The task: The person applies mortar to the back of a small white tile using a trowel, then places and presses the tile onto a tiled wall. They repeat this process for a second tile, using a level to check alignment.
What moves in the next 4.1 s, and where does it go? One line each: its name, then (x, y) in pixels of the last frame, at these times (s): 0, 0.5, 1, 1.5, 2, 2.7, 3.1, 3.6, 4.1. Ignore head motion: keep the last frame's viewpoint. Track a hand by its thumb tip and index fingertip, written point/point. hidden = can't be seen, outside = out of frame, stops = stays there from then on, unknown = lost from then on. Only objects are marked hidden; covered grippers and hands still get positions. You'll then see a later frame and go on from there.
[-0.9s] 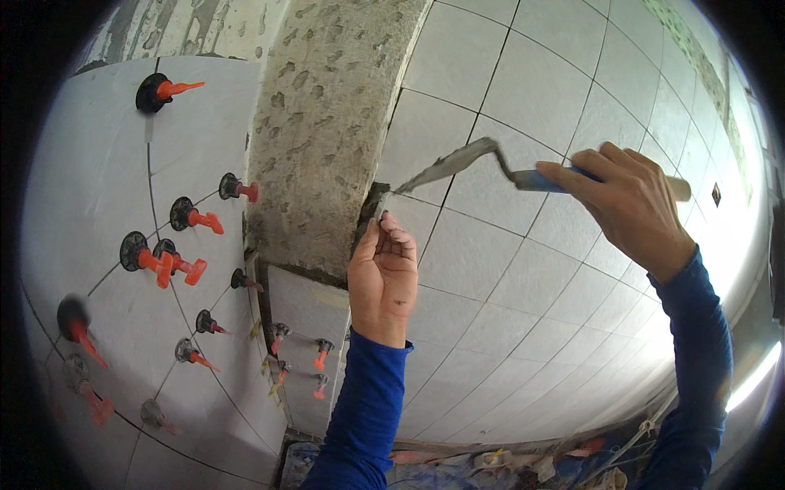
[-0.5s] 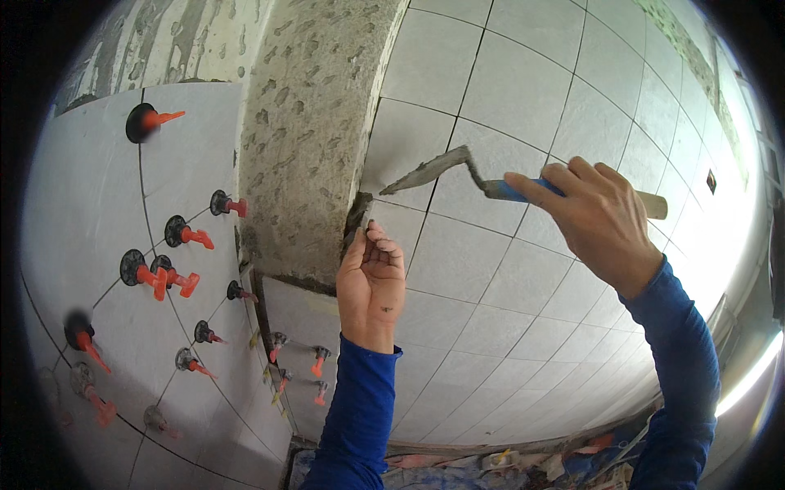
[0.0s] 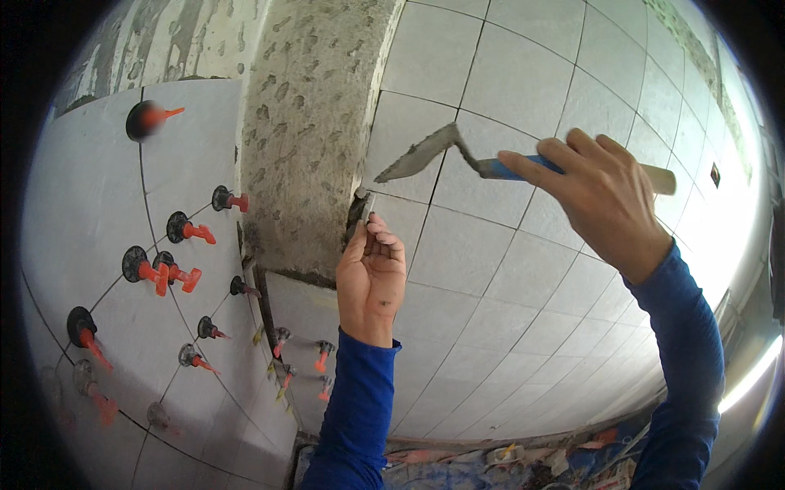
trowel with blue handle: (466, 152) (516, 220) (521, 399) outside outside hidden hidden hidden hidden
narrow white tile: (367, 211) (368, 240) (356, 248) hidden hidden hidden (376, 252) (376, 252) (364, 245)
left hand: (356, 225)/(365, 216) (352, 239)/(337, 237) (350, 200)/(342, 198) (439, 333)/(437, 322) (459, 440)/(454, 437) (508, 459)/(506, 457) (542, 458)/(552, 459) (367, 389)/(359, 393) (354, 300)/(345, 298)
right hand: (549, 171)/(507, 156) (531, 302)/(540, 261) (529, 443)/(533, 423) outside outside outside (539, 466)/(543, 466) (495, 394)/(493, 384) (377, 291)/(371, 267)

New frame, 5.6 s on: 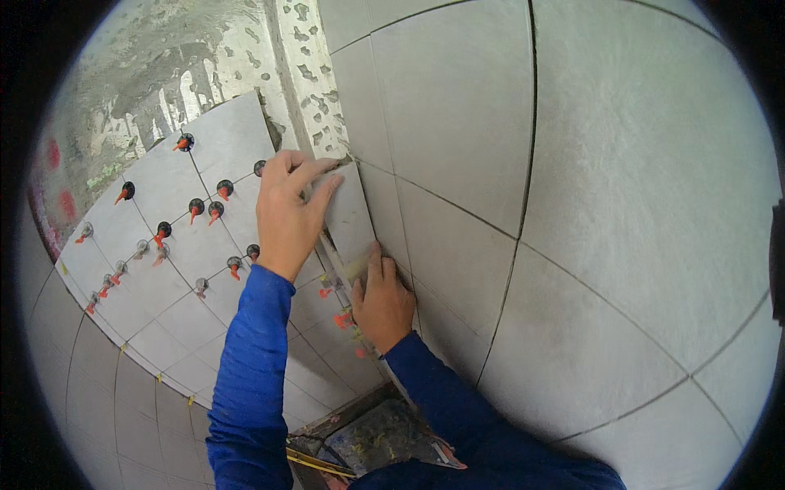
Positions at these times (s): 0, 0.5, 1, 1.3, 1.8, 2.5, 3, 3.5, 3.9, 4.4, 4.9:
narrow white tile: (350, 214) (346, 214) (346, 212) (344, 213) (343, 212) (343, 210) (346, 212) (348, 214) (347, 216) (367, 204) hidden
left hand: (331, 181)/(324, 165) (337, 168)/(333, 161) (338, 166)/(332, 159) (339, 165)/(332, 158) (327, 237)/(318, 233) (342, 263)/(337, 263) (331, 218)/(314, 198) (345, 181)/(339, 161) (345, 181)/(338, 164) (253, 324)/(249, 314) (320, 452)/(320, 452)
right hand: (359, 284)/(378, 243) (353, 286)/(376, 244) (353, 287)/(376, 244) (356, 286)/(375, 246) (359, 289)/(379, 244) (360, 291)/(377, 246) (357, 293)/(377, 243) (358, 294)/(376, 244) (358, 293)/(376, 243) (368, 277)/(378, 271) (363, 446)/(370, 450)

